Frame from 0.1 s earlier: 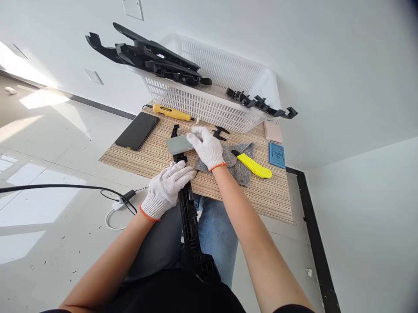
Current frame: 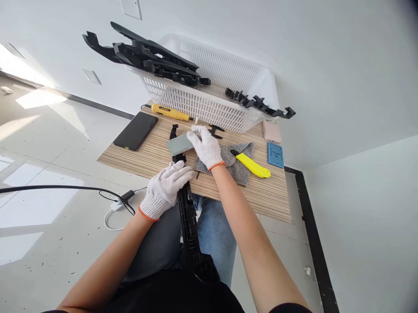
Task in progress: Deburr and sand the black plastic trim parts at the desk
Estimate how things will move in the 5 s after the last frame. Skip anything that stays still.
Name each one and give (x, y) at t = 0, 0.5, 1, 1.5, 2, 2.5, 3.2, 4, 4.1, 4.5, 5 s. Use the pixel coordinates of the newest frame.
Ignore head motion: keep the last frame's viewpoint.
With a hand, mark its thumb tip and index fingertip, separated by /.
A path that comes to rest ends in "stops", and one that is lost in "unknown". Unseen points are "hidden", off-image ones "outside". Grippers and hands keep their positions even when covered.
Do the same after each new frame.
gray-green and white sanding block: (182, 143) (184, 139) (182, 135) (178, 145) (177, 148) (180, 150) (181, 149) (178, 149) (186, 141) (184, 141) (185, 137)
right hand: (189, 132)/(190, 129) (192, 133)/(186, 124) (186, 132)/(186, 138) (182, 142)/(180, 132) (185, 142)/(179, 137) (188, 144)/(183, 138) (190, 143)/(186, 138) (188, 141)/(183, 136) (192, 134)/(190, 132) (192, 134)/(190, 133) unknown

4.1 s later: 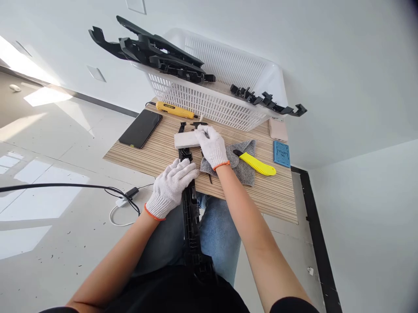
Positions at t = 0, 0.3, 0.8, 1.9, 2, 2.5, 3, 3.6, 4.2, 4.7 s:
gray-green and white sanding block: (189, 139) (188, 139) (189, 134) (191, 124) (193, 128) (196, 125) (194, 130) (187, 144) (187, 146) (195, 137)

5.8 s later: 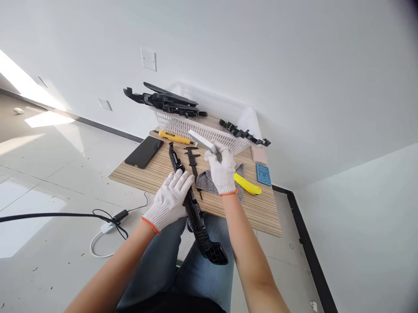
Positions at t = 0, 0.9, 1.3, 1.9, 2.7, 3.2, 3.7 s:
gray-green and white sanding block: (202, 141) (208, 177) (192, 180) (183, 180) (184, 185) (186, 178) (193, 181)
left hand: (186, 204)/(194, 179) (199, 218)/(205, 220) (200, 216)/(204, 220) (198, 212)/(201, 221) (197, 213)/(199, 220) stops
right hand: (208, 154)/(209, 142) (215, 180)/(222, 173) (200, 176)/(204, 171) (193, 177)/(200, 170) (197, 176)/(199, 171) (197, 176)/(202, 171) (198, 181)/(203, 171)

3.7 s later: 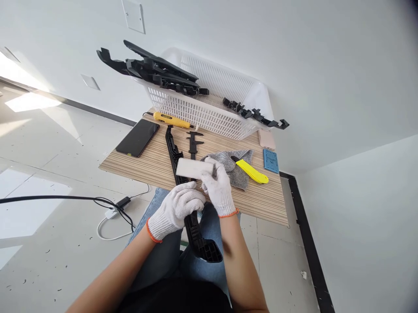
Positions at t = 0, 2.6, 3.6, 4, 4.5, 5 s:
gray-green and white sanding block: (194, 170) hidden (180, 173) (195, 161) (178, 170) (184, 166)

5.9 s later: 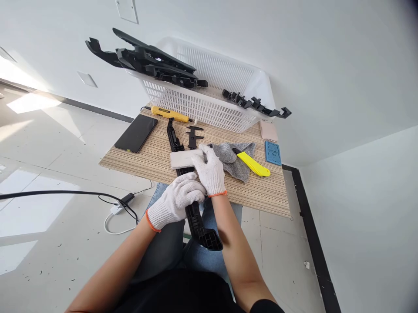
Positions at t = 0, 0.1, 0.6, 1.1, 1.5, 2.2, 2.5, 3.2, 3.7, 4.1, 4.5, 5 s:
gray-green and white sanding block: (187, 158) (188, 158) (191, 158) (188, 160) (192, 157) (191, 156) (190, 157) (184, 160) (180, 164) (191, 157) (186, 164) (185, 165)
left hand: (199, 197)/(202, 203) (205, 205)/(209, 204) (215, 243)/(212, 231) (212, 227)/(200, 230) (217, 261)/(200, 234) (215, 266)/(199, 234) (215, 269)/(199, 234) (216, 264)/(200, 233) (216, 263)/(199, 233) (216, 263)/(200, 233) (216, 256)/(199, 233) (215, 263)/(200, 233)
right hand: (193, 154)/(198, 146) (195, 154)/(199, 145) (198, 153)/(202, 146) (195, 156)/(199, 149) (195, 156)/(200, 148) (197, 153)/(202, 148) (198, 150)/(202, 147) (201, 161)/(192, 156) (190, 158)/(194, 154) (197, 154)/(199, 151) (197, 158)/(199, 154) (188, 167)/(190, 156)

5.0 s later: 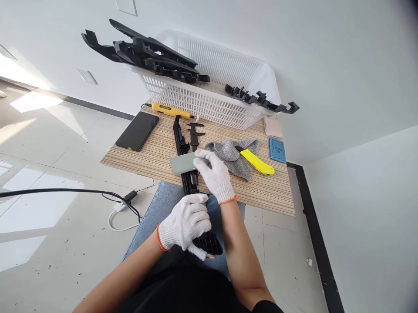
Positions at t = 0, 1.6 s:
gray-green and white sanding block: (186, 163) (187, 152)
left hand: (218, 261)/(203, 231) (219, 251)/(202, 231)
right hand: (189, 165)/(191, 154) (193, 156)/(196, 147)

